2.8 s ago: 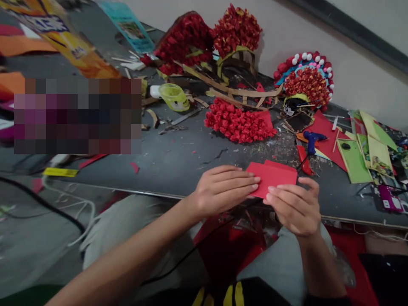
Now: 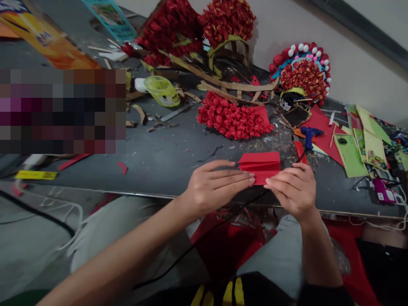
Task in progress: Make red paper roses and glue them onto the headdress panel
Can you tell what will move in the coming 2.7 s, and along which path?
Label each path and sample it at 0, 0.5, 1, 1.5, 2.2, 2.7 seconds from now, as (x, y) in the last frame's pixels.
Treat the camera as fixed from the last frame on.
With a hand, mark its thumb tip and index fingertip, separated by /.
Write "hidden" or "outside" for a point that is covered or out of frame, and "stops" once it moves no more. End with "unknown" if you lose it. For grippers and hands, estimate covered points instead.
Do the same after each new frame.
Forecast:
folded red paper sheet: (260, 167) (239, 143) (253, 162) (251, 174) (246, 183) (252, 175)
left hand: (243, 184)/(254, 184) (216, 140)/(211, 140) (241, 154)/(238, 150) (230, 173)/(255, 157) (243, 172)/(253, 171) (252, 181)/(255, 175)
right hand: (269, 183)/(268, 183) (273, 170)/(273, 162) (265, 173)/(268, 158) (266, 176)/(264, 172) (257, 208)/(244, 199) (256, 179)/(255, 175)

